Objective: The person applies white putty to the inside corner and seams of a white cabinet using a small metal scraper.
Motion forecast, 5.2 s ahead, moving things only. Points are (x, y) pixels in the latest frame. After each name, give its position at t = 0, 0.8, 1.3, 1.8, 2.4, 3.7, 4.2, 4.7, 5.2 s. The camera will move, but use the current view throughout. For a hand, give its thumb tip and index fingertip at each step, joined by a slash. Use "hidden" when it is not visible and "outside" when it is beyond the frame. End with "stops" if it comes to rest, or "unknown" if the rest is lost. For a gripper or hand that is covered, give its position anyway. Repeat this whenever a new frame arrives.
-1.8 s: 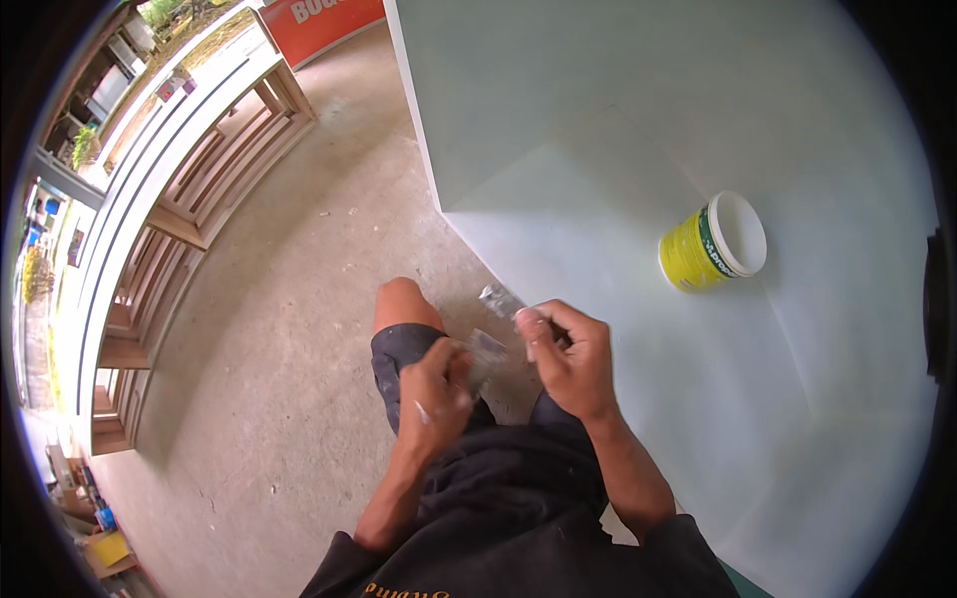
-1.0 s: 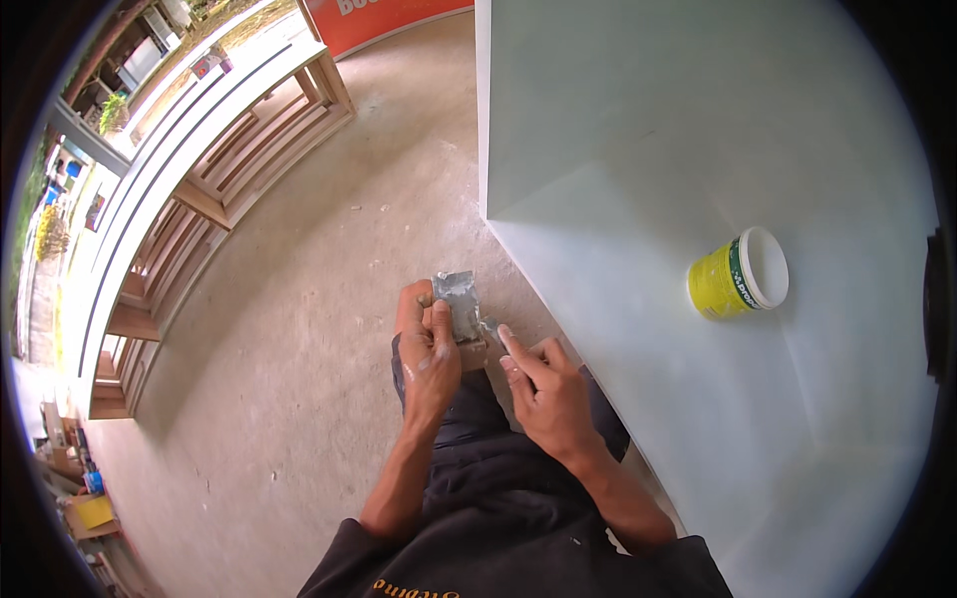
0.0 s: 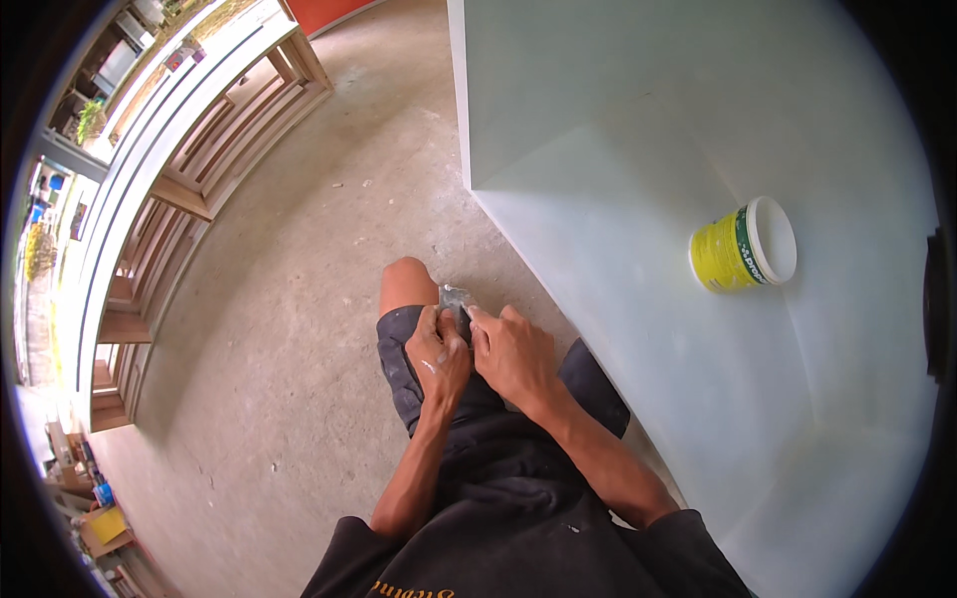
wide metal putty scraper: (455, 309) (464, 320) (469, 332) (461, 346) (476, 329) (444, 328) (414, 321) (405, 330) (422, 327)
narrow scraper with wooden handle: (470, 306) (475, 301) (479, 311) (480, 322) (485, 306) (490, 334) (473, 293) (464, 311) (474, 294)
left hand: (444, 310)/(446, 319) (454, 310)/(456, 316) (454, 316)/(455, 320) (456, 324)/(458, 329) (469, 323)/(470, 324) (424, 321)/(430, 325) (391, 314)/(398, 323) (379, 324)/(385, 327) (399, 323)/(410, 331)
right hand: (475, 330)/(473, 311) (486, 318)/(482, 303) (492, 333)/(488, 317) (494, 345)/(486, 329) (493, 323)/(496, 308) (492, 326)/(508, 355) (484, 302)/(471, 283) (485, 338)/(450, 302) (480, 321)/(479, 296)

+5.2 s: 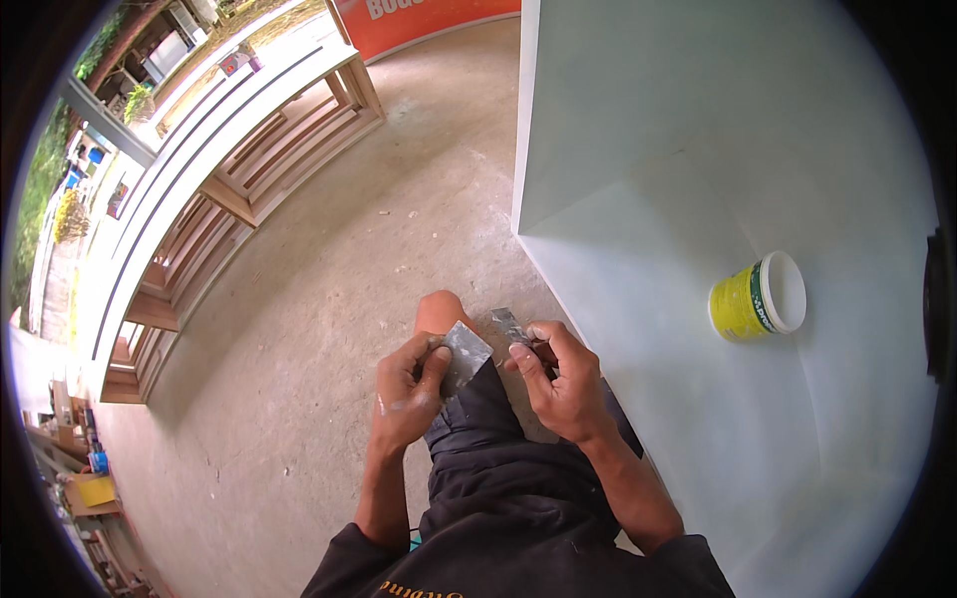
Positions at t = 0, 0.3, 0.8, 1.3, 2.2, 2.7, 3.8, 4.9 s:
wide metal putty scraper: (462, 356) (488, 360) (496, 372) (495, 373) (441, 299) (521, 403) (622, 324) (638, 309)
narrow scraper with wooden handle: (514, 330) (527, 347) (519, 353) (526, 368) (612, 331) (610, 363) (704, 430) hidden
left hand: (441, 349)/(451, 358) (470, 358)/(477, 362) (483, 370)/(487, 368) (479, 368)/(479, 368) (429, 290)/(438, 308) (525, 399)/(505, 398) (623, 322)/(625, 307) (630, 309)/(630, 302)
right hand: (517, 355)/(518, 333) (507, 374)/(504, 340) (507, 371)/(513, 368) (501, 372)/(523, 373) (615, 349)/(613, 315) (613, 379)/(610, 353) (699, 426)/(704, 412) (728, 271)/(726, 265)

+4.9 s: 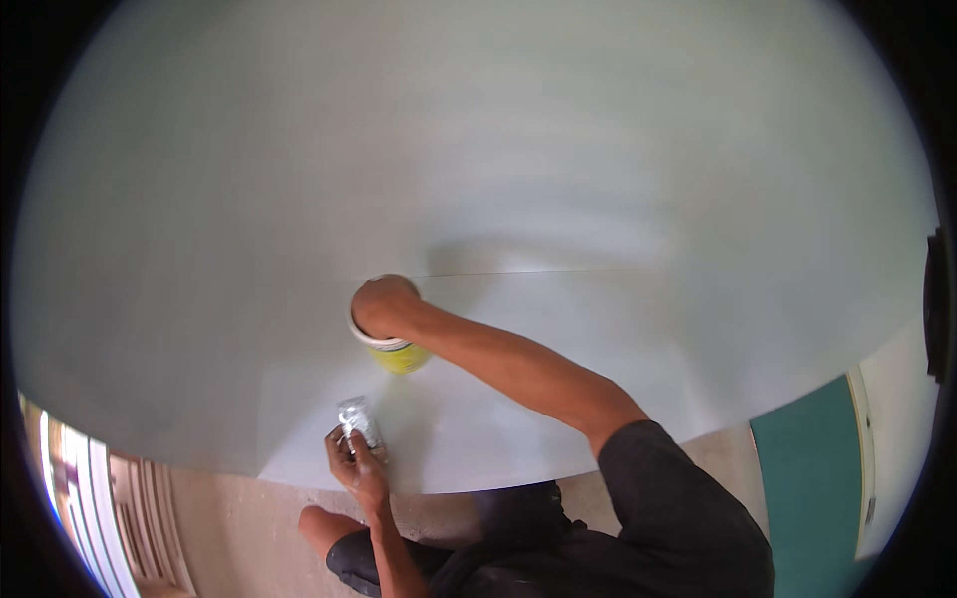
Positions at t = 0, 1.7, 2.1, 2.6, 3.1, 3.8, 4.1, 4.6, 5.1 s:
wide metal putty scraper: (359, 426) (400, 410) (367, 434) (331, 520) outside (307, 520) (297, 530) (311, 536) (312, 522)
narrow scraper with wooden handle: hidden (442, 364) (437, 373) (371, 402) (421, 351) (349, 347) (317, 300) (299, 364) (299, 284)
left hand: (353, 434)/(351, 428) (383, 413)/(387, 398) (352, 437)/(357, 427) (320, 524)/(319, 516) outside (294, 528)/(292, 526) (285, 534)/(286, 531) (298, 539)/(299, 536) (299, 527)/(303, 526)
right hand: (378, 324)/(378, 318) (456, 376)/(431, 363) (449, 382)/(430, 364) (380, 408)/(382, 399) (414, 366)/(409, 342) (345, 359)/(351, 362) (322, 307)/(321, 296) (303, 364)/(300, 360) (308, 284)/(304, 284)

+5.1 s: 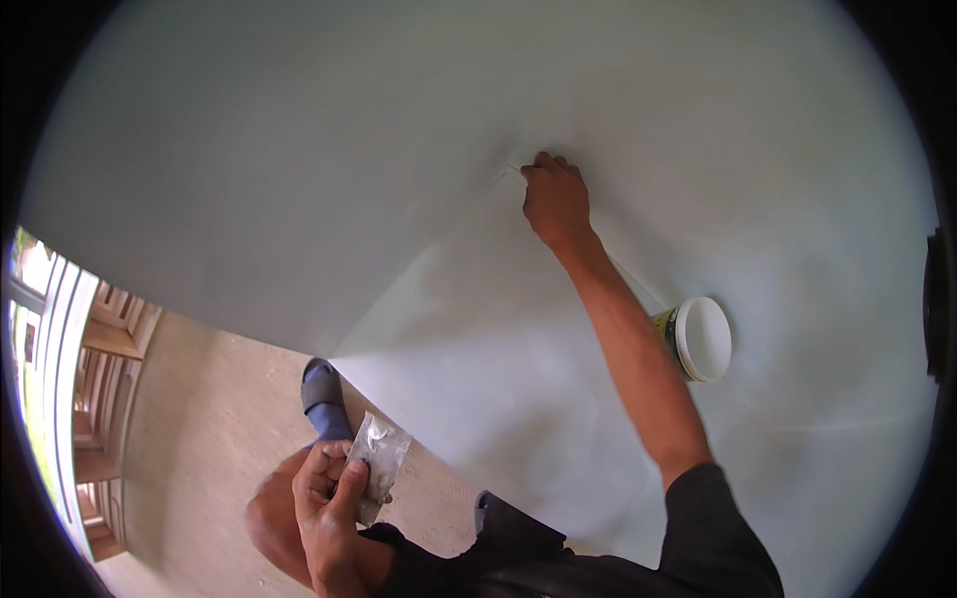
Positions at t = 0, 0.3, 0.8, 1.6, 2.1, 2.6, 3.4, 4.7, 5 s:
wide metal putty scraper: (377, 462) (378, 468) (375, 469) (349, 468) (387, 417) (439, 386) stops
narrow scraper with wooden handle: (526, 176) (515, 175) (535, 189) (606, 265) (625, 252) (535, 373) (555, 227) (535, 190) (541, 198)
left hand: (358, 461)/(358, 455) (360, 469)/(359, 460) (352, 468)/(353, 460) (334, 465)/(335, 459) (367, 415)/(367, 408) (417, 394)/(419, 386) stops
right hand: (536, 185)/(530, 180) (539, 187)/(535, 184) (559, 196)/(557, 196) (629, 261)/(624, 266) (627, 264)/(608, 254) (546, 392)/(520, 375) (557, 236)/(554, 225) (544, 198)/(542, 195) (546, 202)/(548, 194)

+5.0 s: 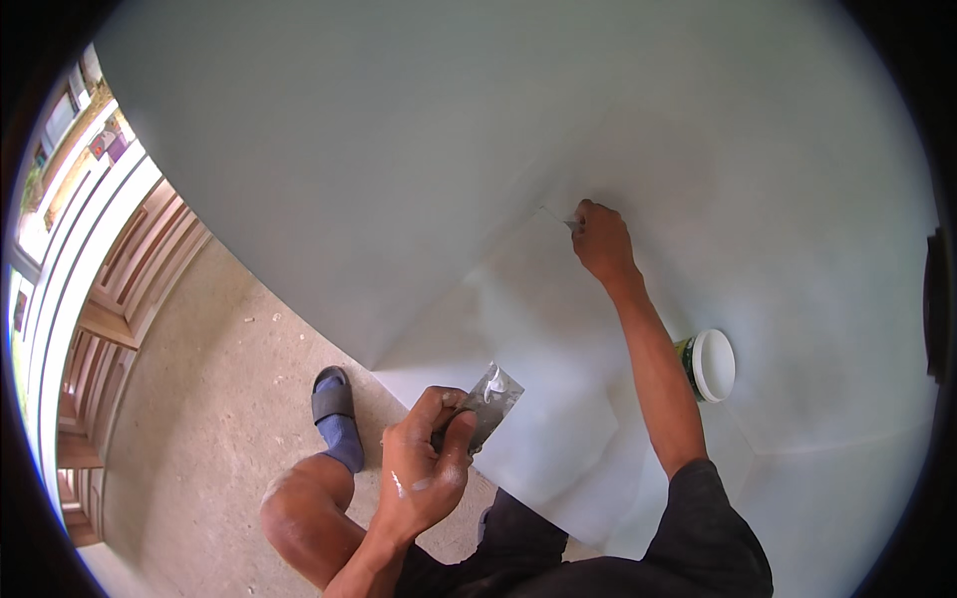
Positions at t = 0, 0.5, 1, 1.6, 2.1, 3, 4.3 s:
narrow scraper with wooden handle: (574, 224) (573, 220) (549, 202) (547, 204) (515, 248) (531, 224) (426, 329)
right hand: (579, 229)/(581, 221) (565, 225)/(572, 230) (547, 208)/(551, 215) (549, 212)/(550, 215) (530, 247)/(521, 239) (541, 224)/(538, 217) (441, 334)/(437, 324)

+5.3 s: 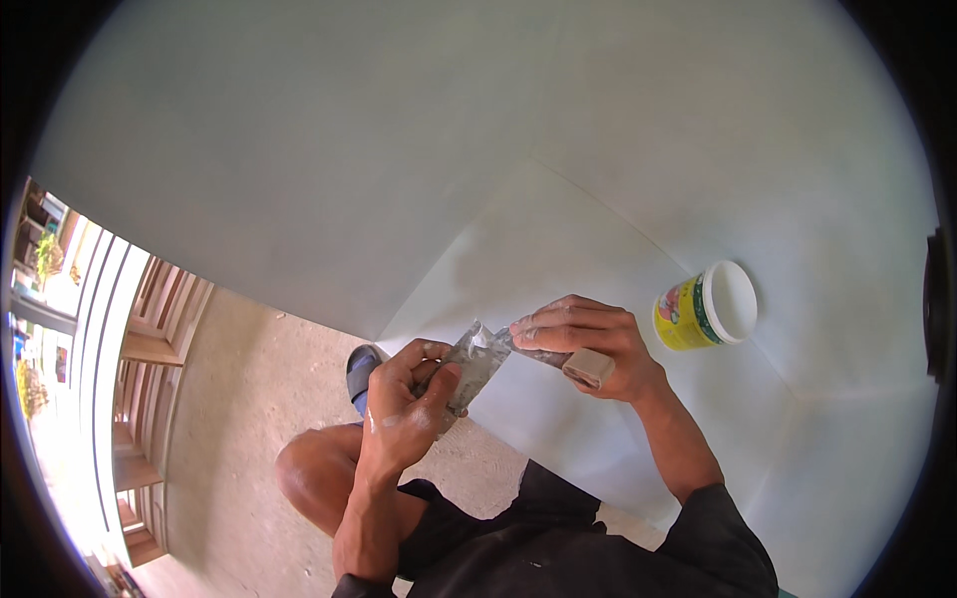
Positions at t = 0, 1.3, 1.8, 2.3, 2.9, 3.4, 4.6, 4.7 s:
wide metal putty scraper: (471, 369) (465, 369) (471, 373) (524, 428) (537, 432) (545, 437) (527, 418) (508, 413)
narrow scraper with wooden handle: (565, 359) (501, 202) (384, 327) (433, 311) (429, 300) (371, 381) (491, 287) (501, 308)
left hand: (453, 367)/(456, 359) (448, 371)/(450, 366) (450, 383)/(453, 373) (507, 438)/(507, 424) (519, 443)/(518, 428) (526, 448)/(526, 428) (504, 429)/(502, 418) (489, 419)/(487, 410)
right hand: (541, 366)/(522, 342) (512, 209)/(504, 202) (413, 336)/(411, 325) (449, 303)/(439, 291) (443, 301)/(437, 293) (396, 364)/(385, 348) (470, 300)/(473, 298) (484, 309)/(487, 308)

